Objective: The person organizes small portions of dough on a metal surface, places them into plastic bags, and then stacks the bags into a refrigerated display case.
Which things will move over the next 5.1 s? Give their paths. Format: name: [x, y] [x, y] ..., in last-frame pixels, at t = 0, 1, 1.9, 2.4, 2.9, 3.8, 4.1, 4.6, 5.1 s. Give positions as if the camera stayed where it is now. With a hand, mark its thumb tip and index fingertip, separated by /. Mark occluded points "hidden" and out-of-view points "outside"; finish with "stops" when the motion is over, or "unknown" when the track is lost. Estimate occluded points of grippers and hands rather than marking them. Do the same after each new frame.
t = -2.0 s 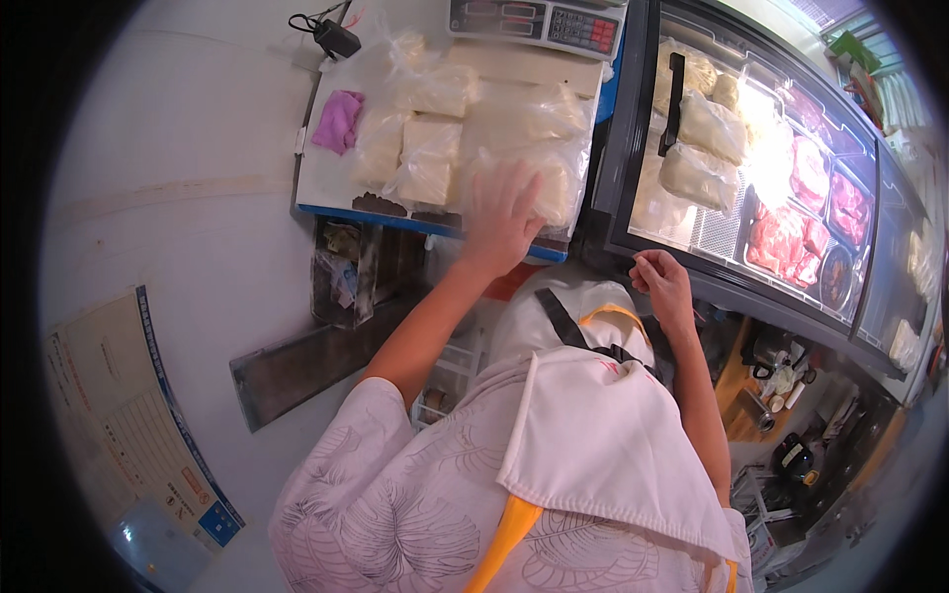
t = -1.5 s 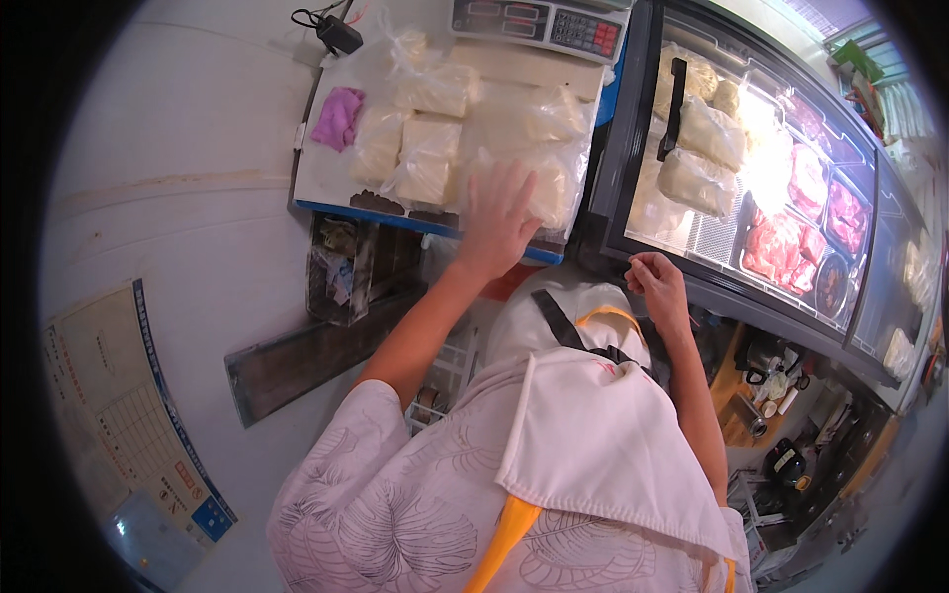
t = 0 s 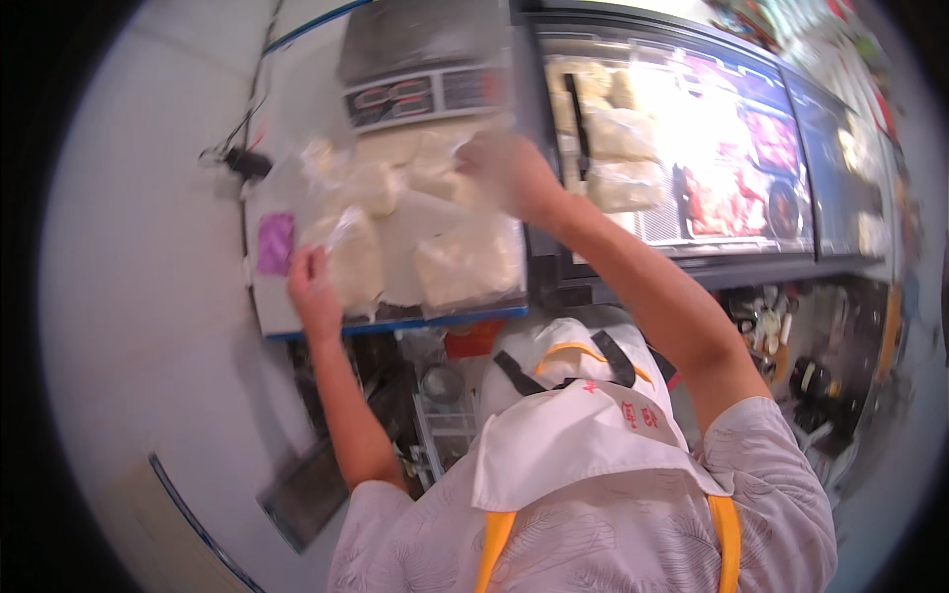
clear bag of dough sheets: [351, 258] [709, 389] [714, 507] [750, 530] [820, 484] [887, 382] [914, 325] [910, 233] [900, 214]
clear bag of dough sheets: [440, 166] [741, 441] [689, 540] [718, 550] [790, 516] [887, 387] [913, 329] [909, 232] [898, 213]
left hand: [323, 247]/[324, 248] [698, 346]/[686, 348] [707, 481]/[705, 479] [744, 506]/[742, 505] [811, 465]/[809, 464] [872, 360]/[869, 364] [899, 298]/[895, 303] [891, 208]/[887, 210] [877, 195]/[873, 195]
right hand: [473, 167]/[472, 164] [739, 435]/[732, 434] [679, 544]/[675, 542] [710, 550]/[706, 550] [783, 518]/[780, 517] [882, 383]/[880, 383] [906, 319]/[904, 320] [895, 218]/[893, 218] [882, 202]/[879, 204]

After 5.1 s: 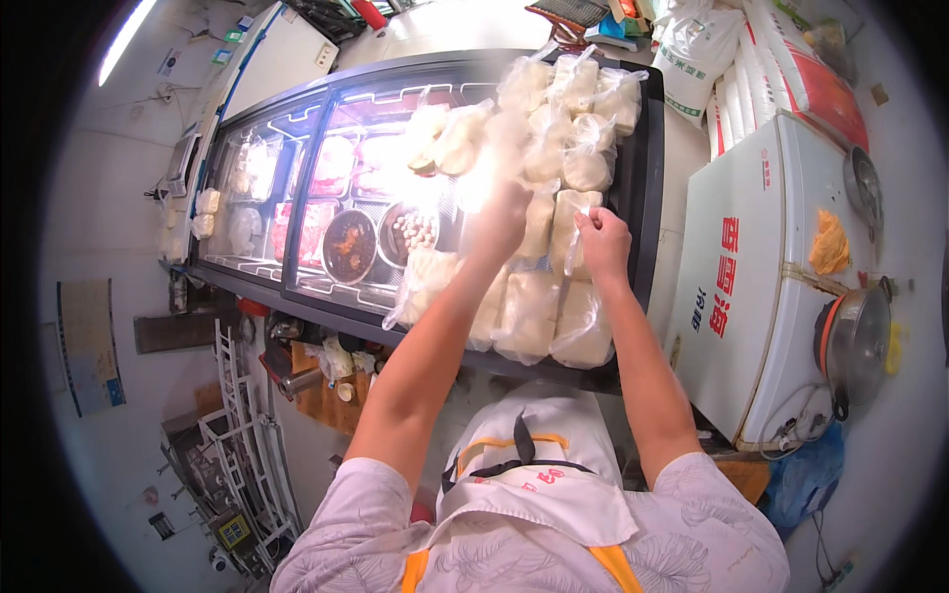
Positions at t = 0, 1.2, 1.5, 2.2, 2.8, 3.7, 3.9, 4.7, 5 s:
clear bag of dough sheets: [534, 224] [505, 264] stops
clear bag of dough sheets: [574, 230] [559, 266] stops
left hand: [528, 196]/[519, 198] [471, 489]/[466, 482] [462, 525]/[459, 521] [441, 561]/[437, 559] [323, 521]/[322, 519] [241, 432]/[244, 431] [217, 395]/[220, 399] [171, 309]/[173, 309] [160, 283]/[162, 283]
right hand: [579, 215]/[584, 222] [397, 452]/[394, 449] [404, 545]/[403, 542] [334, 563]/[336, 560] [250, 502]/[252, 500] [184, 386]/[186, 383] [173, 358]/[175, 356] [170, 219]/[169, 214] [170, 213]/[171, 213]

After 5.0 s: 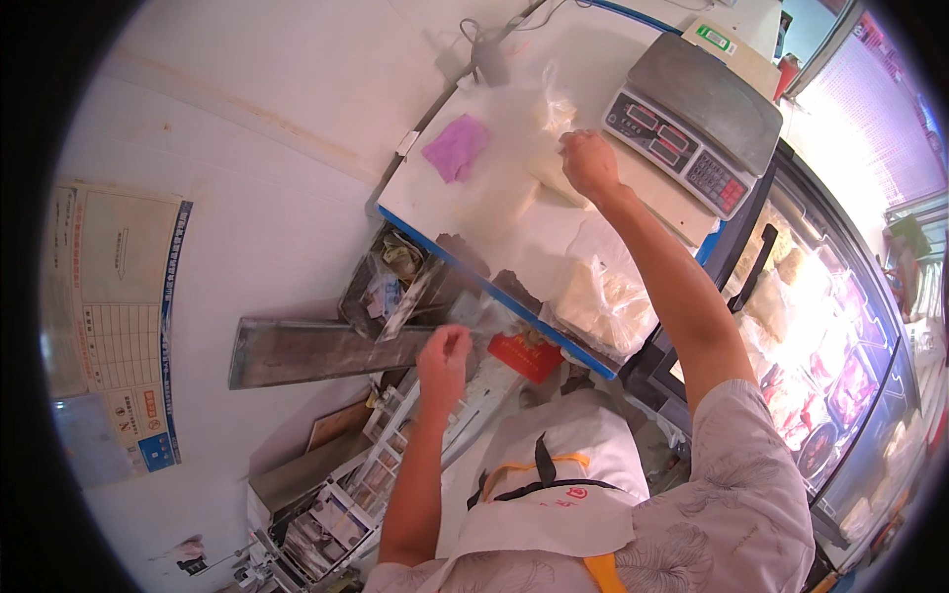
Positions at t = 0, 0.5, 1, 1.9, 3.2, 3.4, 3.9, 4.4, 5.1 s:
clear bag of dough sheets: [560, 172] [677, 269] [676, 527] outside outside outside outside [846, 572] [876, 487]
clear bag of dough sheets: [504, 199] [504, 199] [496, 196] [532, 558] outside outside outside outside [856, 559]
left hand: [464, 336]/[464, 333] [467, 196]/[457, 190] [484, 169]/[483, 167] [540, 519]/[528, 506] outside outside outside outside [851, 560]/[842, 567]
right hand: [567, 153]/[565, 153] [700, 280]/[703, 273] [689, 534]/[692, 532] outside outside outside outside [855, 565]/[854, 565] [881, 482]/[878, 484]

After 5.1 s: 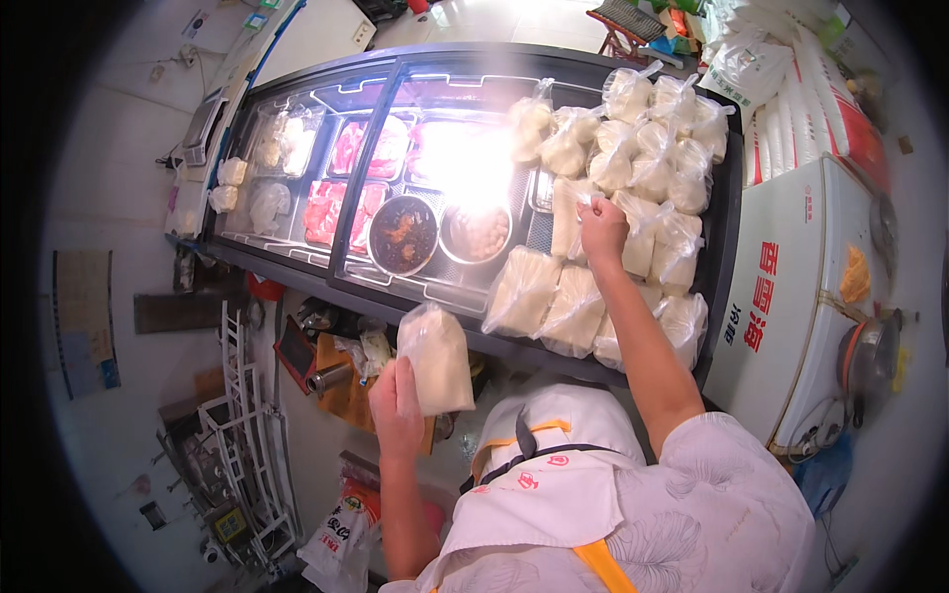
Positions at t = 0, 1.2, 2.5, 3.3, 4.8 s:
clear bag of dough sheets: [436, 360] [516, 200] [509, 206] [509, 206] [511, 220]
clear bag of dough sheets: [522, 291] [522, 291] [514, 304] stops
left hand: [404, 360]/[410, 385] [494, 191]/[484, 203] [502, 347]/[501, 342] [498, 363]/[503, 359] [494, 233]/[500, 225]
right hand: [581, 204]/[584, 213] [555, 270]/[546, 253] [511, 306]/[511, 287] [512, 328]/[518, 322] [518, 208]/[531, 189]

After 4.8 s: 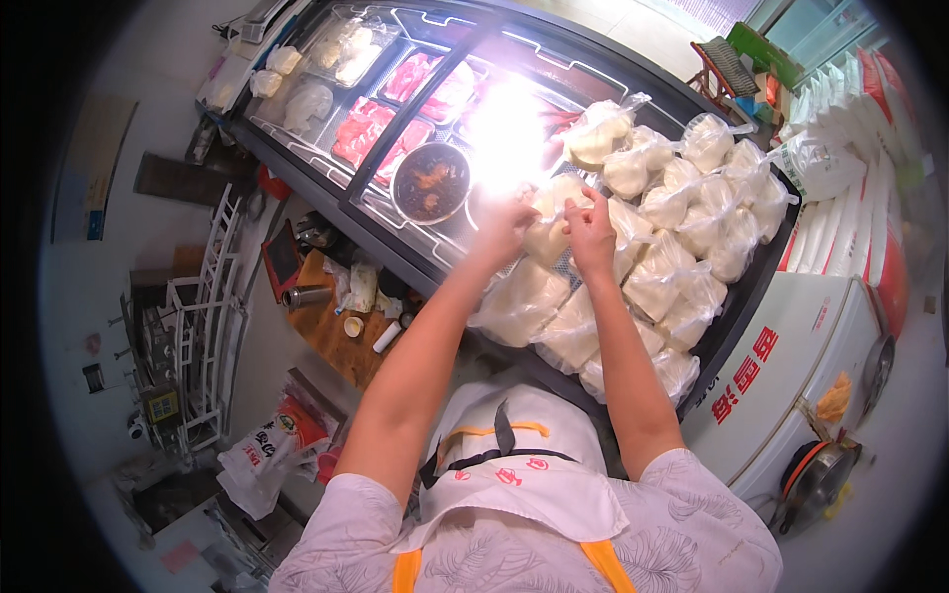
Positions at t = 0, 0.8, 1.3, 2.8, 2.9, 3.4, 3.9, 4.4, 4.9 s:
left hand: [530, 221]/[539, 216] [537, 254]/[522, 214] [534, 240]/[524, 213] [365, 488]/[369, 489] [360, 489]/[367, 491] [326, 488]/[329, 491] [225, 368]/[226, 370] [187, 228]/[189, 228] [214, 107]/[213, 101]
right hand: [565, 207]/[583, 193] [545, 212]/[576, 206] [558, 207]/[571, 194] [336, 483]/[333, 483] [331, 473]/[329, 474] [232, 405]/[233, 402] [220, 305]/[223, 305] [211, 247]/[215, 245] [227, 225]/[229, 227]

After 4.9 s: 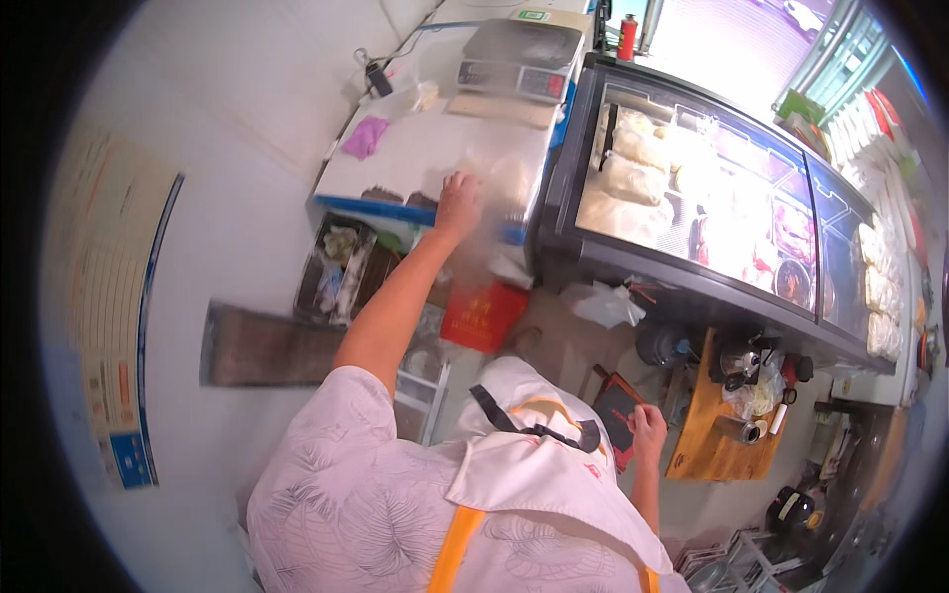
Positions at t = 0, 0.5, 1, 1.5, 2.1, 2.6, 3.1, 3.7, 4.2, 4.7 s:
clear bag of dough sheets: [504, 181] [504, 181] [495, 179] [567, 311] [669, 569] [755, 569] [811, 526] [852, 451] [886, 377] [874, 334]
left hand: [481, 200]/[480, 186] [494, 179]/[495, 174] [485, 172]/[482, 170] [547, 286]/[553, 281] [683, 560]/[685, 555] [768, 563]/[766, 556] [817, 520]/[814, 515] [856, 443]/[852, 442] [888, 371]/[883, 370] [875, 323]/[870, 323]
right hand: [639, 408]/[636, 409] [608, 372]/[605, 374] [594, 387]/[590, 389] [577, 457]/[575, 456] [589, 589]/[587, 585] outside outside [793, 535]/[792, 536] [845, 453]/[843, 455] [866, 409]/[864, 411]

